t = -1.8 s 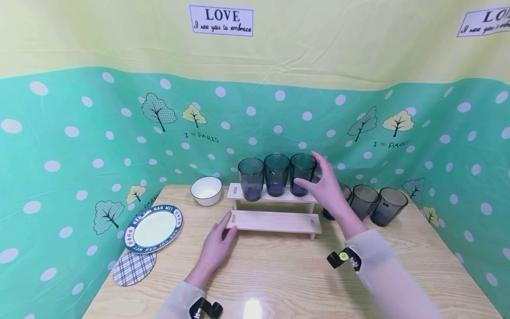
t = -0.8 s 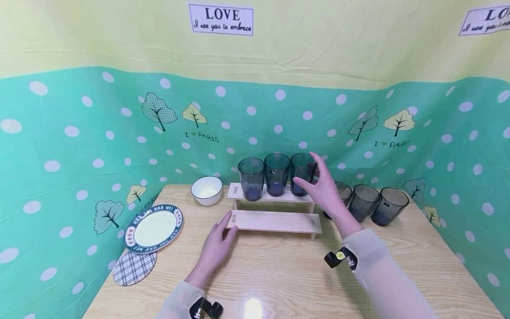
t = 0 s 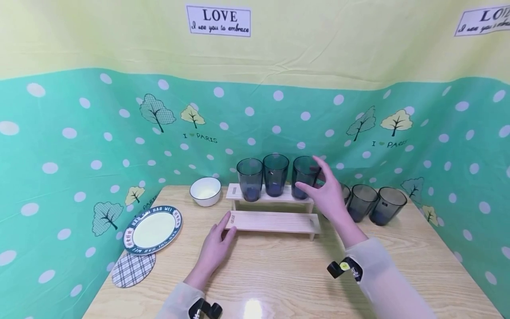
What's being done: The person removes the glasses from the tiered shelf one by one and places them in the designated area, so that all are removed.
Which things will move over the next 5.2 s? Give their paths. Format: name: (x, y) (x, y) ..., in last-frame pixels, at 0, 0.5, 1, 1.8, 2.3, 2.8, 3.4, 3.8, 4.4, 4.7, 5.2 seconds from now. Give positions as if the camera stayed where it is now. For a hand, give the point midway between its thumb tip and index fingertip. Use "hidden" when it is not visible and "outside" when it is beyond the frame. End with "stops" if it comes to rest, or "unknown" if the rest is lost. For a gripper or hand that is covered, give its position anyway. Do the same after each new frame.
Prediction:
dark blue drinking glass: (304, 177) (309, 184) (319, 191) (337, 203) (342, 210) (342, 215) stops
right hand: (304, 168) (310, 176) (322, 183) (340, 196) (344, 203) (343, 207) (340, 212) stops

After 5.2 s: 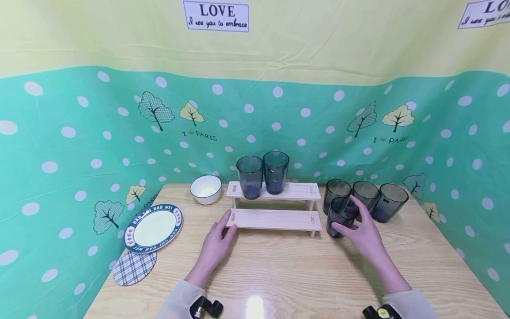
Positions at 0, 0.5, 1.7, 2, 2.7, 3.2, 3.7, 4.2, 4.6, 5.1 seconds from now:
dark blue drinking glass: (275, 172) (275, 172) (275, 172) (275, 172) (275, 172) (275, 173) (275, 172) (276, 173) (280, 175) (286, 179)
right hand: (341, 210) (344, 205) (305, 172) (290, 168) (274, 161) (273, 158) (274, 158) (274, 159) (278, 162) (284, 167)

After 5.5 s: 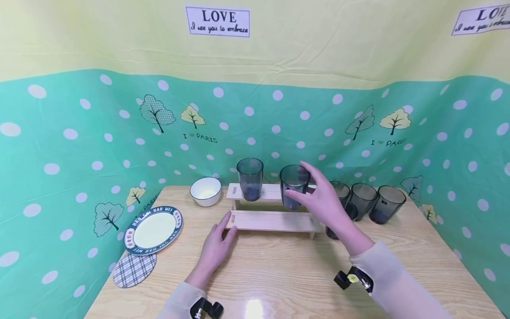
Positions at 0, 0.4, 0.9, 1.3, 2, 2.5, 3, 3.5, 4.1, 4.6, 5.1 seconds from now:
dark blue drinking glass: (294, 187) (302, 196) (312, 202) (329, 206) (367, 205) (382, 208) (381, 215) (376, 220) (370, 220) stops
right hand: (291, 176) (299, 185) (311, 192) (329, 195) (369, 194) (386, 195) (383, 202) (378, 208) (372, 209) stops

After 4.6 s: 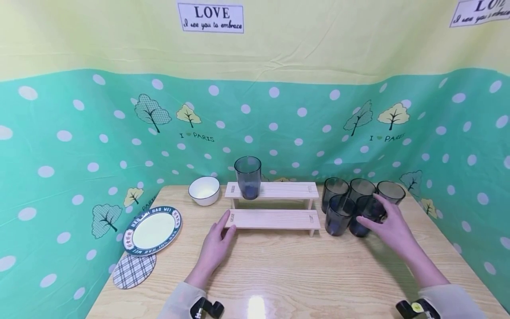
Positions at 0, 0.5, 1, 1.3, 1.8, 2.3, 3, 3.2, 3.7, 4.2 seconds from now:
right hand: (367, 206) (368, 204) (360, 187) (343, 180) (310, 172) (282, 168) (258, 162) (254, 163) (246, 165) (244, 167)

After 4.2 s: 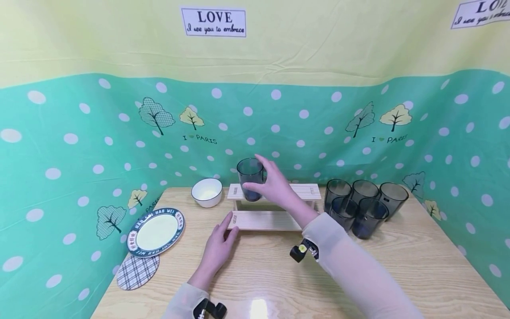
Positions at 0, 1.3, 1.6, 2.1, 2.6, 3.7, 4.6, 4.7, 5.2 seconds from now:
dark blue drinking glass: (251, 179) (251, 180) (253, 181) (262, 183) (279, 185) (330, 195) (381, 199) (389, 201) (410, 207)
right hand: (247, 169) (246, 170) (248, 170) (257, 172) (275, 175) (329, 183) (385, 186) (391, 188) (415, 194)

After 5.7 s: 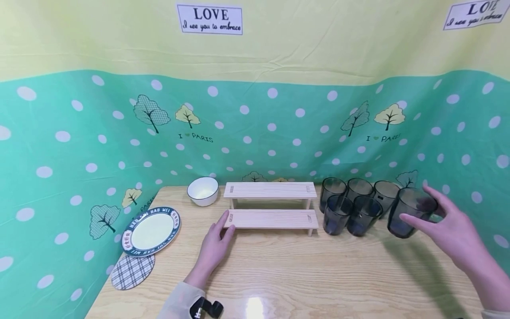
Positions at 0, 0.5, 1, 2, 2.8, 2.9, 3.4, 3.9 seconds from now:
dark blue drinking glass: (410, 213) (407, 220) (398, 220) (392, 219) stops
right hand: (417, 197) (413, 206) (403, 207) (396, 207) stops

